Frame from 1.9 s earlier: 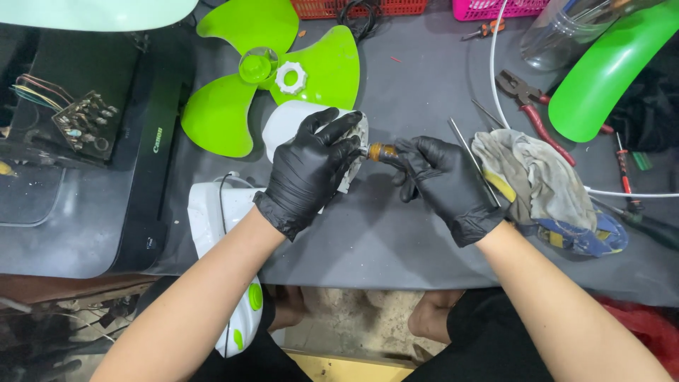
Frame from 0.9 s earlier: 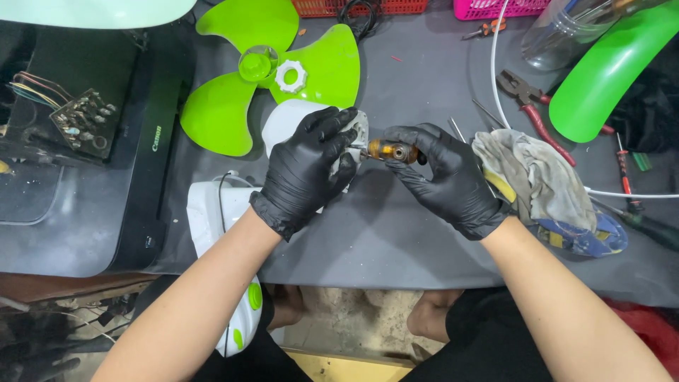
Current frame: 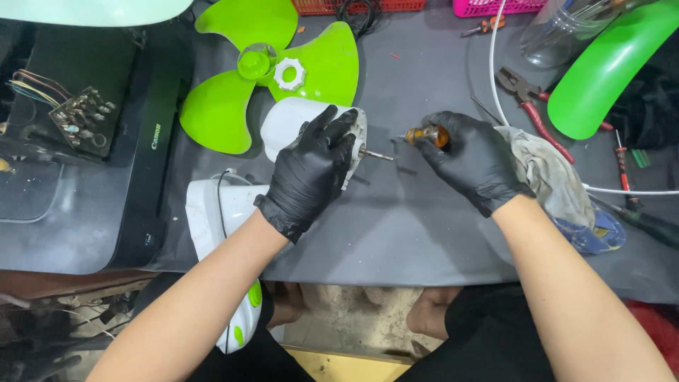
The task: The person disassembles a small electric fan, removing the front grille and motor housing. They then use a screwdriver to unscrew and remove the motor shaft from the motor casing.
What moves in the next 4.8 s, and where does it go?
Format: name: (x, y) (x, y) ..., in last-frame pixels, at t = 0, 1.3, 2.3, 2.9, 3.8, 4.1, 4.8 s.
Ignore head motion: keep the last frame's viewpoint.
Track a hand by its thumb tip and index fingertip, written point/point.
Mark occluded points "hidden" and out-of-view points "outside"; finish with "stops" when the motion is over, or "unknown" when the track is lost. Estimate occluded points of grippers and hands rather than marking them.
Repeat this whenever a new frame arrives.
white fan body with motor housing: (278, 172) (285, 206) (286, 202) (288, 203) (293, 200) stops
stubby amber-handled screwdriver: (422, 136) (420, 137) (389, 146) stops
left hand: (350, 148)/(356, 140) (342, 126)/(348, 114) (345, 160)/(350, 102) (344, 162)/(350, 104) (356, 150)/(360, 118) stops
right hand: (418, 137)/(425, 120) (415, 142)/(416, 125) (394, 146)/(386, 135) (393, 149)/(386, 134) (392, 159)/(388, 138) stops

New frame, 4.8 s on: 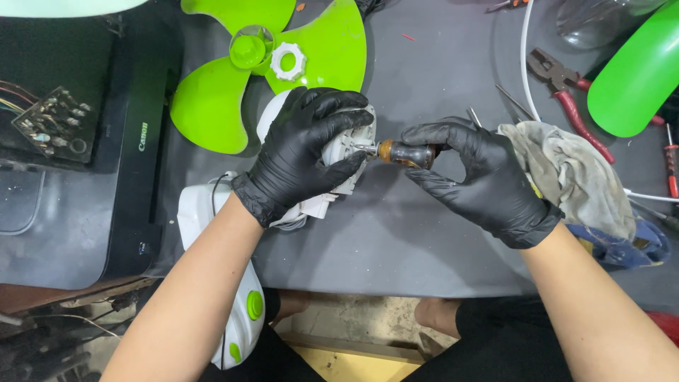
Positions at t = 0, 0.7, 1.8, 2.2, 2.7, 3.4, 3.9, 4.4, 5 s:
white fan body with motor housing: (293, 212) (293, 212) (303, 210) (292, 212) (298, 211) (294, 213) (277, 178) (272, 177) (293, 192)
stubby amber-handled screwdriver: (401, 153) (400, 151) (399, 151) (398, 150) (397, 159) (430, 117) (421, 133) stops
left hand: (361, 153)/(367, 119) (362, 152)/(368, 118) (363, 146)/(371, 146) (353, 155)/(366, 119) (359, 149)/(364, 144) (354, 157)/(365, 132) (357, 155)/(365, 144) (354, 145)/(364, 129) (310, 195)/(308, 126)
right hand: (407, 162)/(405, 140) (405, 162)/(404, 137) (423, 150)/(405, 141) (408, 161)/(407, 140) (404, 173)/(408, 146) (441, 128)/(436, 120) (428, 137)/(429, 132) (428, 141)/(430, 140) (441, 138)/(430, 135)

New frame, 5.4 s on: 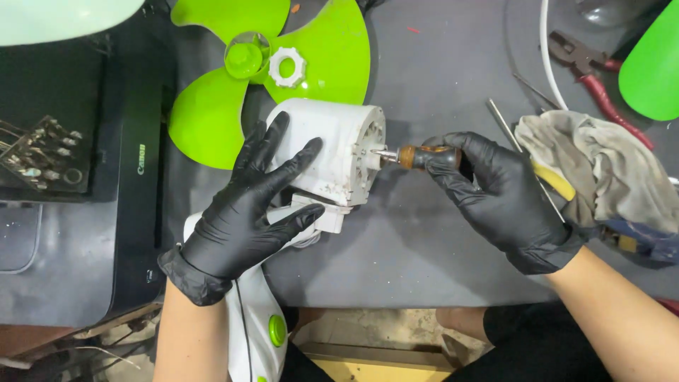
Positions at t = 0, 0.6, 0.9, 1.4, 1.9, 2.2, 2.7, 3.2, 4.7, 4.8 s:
right hand: (432, 165)/(424, 152) (428, 167)/(421, 154) (427, 166)/(420, 156) (424, 166)/(417, 154) (424, 167)/(418, 153) (418, 177)/(413, 145) (437, 163)/(422, 132) (440, 174)/(423, 133) (438, 190)/(435, 151) (441, 185)/(436, 153)

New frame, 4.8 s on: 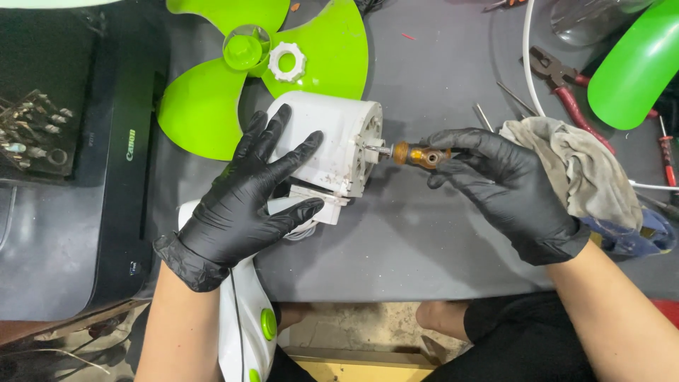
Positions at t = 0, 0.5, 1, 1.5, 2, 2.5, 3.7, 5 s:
stubby amber-handled screwdriver: (416, 155) (410, 167) (444, 130) hidden hidden hidden (444, 130) (438, 128)
small metal screw: hidden hidden hidden hidden (363, 138) (362, 137) (429, 93) (429, 93)
left hand: (314, 209)/(319, 138) (313, 208)/(317, 139) (313, 206)/(317, 138) (312, 203)/(312, 135) (314, 202)/(314, 135) (314, 207)/(314, 135) (304, 203)/(312, 132) (347, 156)/(256, 45)
right hand: (437, 175)/(432, 145) (422, 189)/(423, 164) (444, 136)/(452, 127) (371, 150)/(369, 132) (363, 148)/(362, 137) (360, 143)/(364, 137) (474, 101)/(463, 106) (440, 143)/(443, 121)

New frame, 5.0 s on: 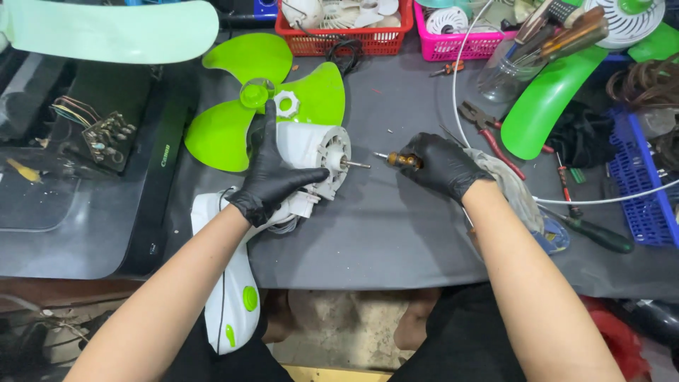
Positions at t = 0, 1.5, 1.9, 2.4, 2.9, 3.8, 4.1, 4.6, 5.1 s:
white fan body with motor housing: (297, 189) (290, 178) (282, 188) (267, 180) (293, 183) (294, 187) (284, 187) (282, 189) (290, 189)
stubby amber-handled screwdriver: (401, 160) (407, 150) (414, 143) (448, 106) (425, 129) (363, 164) (364, 165) (370, 178) (377, 162)
left hand: (327, 171)/(270, 97) (295, 174)/(214, 91) (291, 179)/(207, 112) (276, 178)/(215, 112) (289, 177)/(216, 113) (299, 188)/(221, 122) (299, 188)/(207, 126) (307, 199)/(205, 128) (311, 200)/(213, 127)
right hand: (402, 171)/(405, 155) (401, 161)/(400, 147) (414, 161)/(413, 141) (444, 109)/(443, 103) (448, 124)/(435, 114) (373, 189)/(373, 147) (367, 190)/(368, 145) (382, 206)/(376, 158) (390, 183)/(385, 152)

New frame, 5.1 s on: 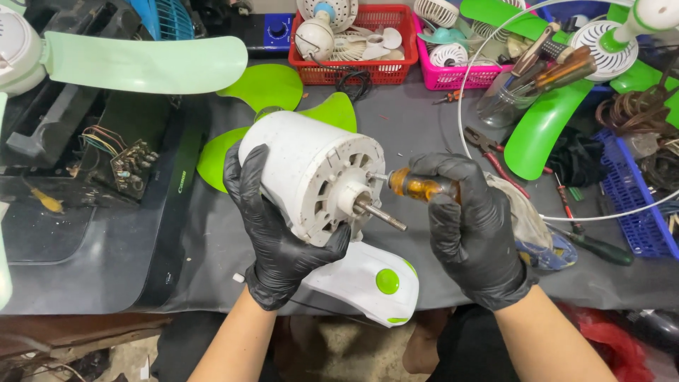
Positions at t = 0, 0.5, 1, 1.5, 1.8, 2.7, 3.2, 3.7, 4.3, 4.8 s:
stubby amber-handled screwdriver: (417, 186) (403, 193) (406, 195) (403, 198) (407, 196) (406, 201) (409, 196) (410, 195) (404, 193) (404, 194)
right hand: (435, 205)/(422, 176) (415, 217)/(406, 177) (415, 222)/(406, 180) (411, 223)/(407, 180) (411, 215)/(418, 167) (414, 220)/(427, 175) (415, 225)/(427, 167) (414, 210)/(426, 167) (405, 224)/(419, 165) (421, 207)/(416, 158)

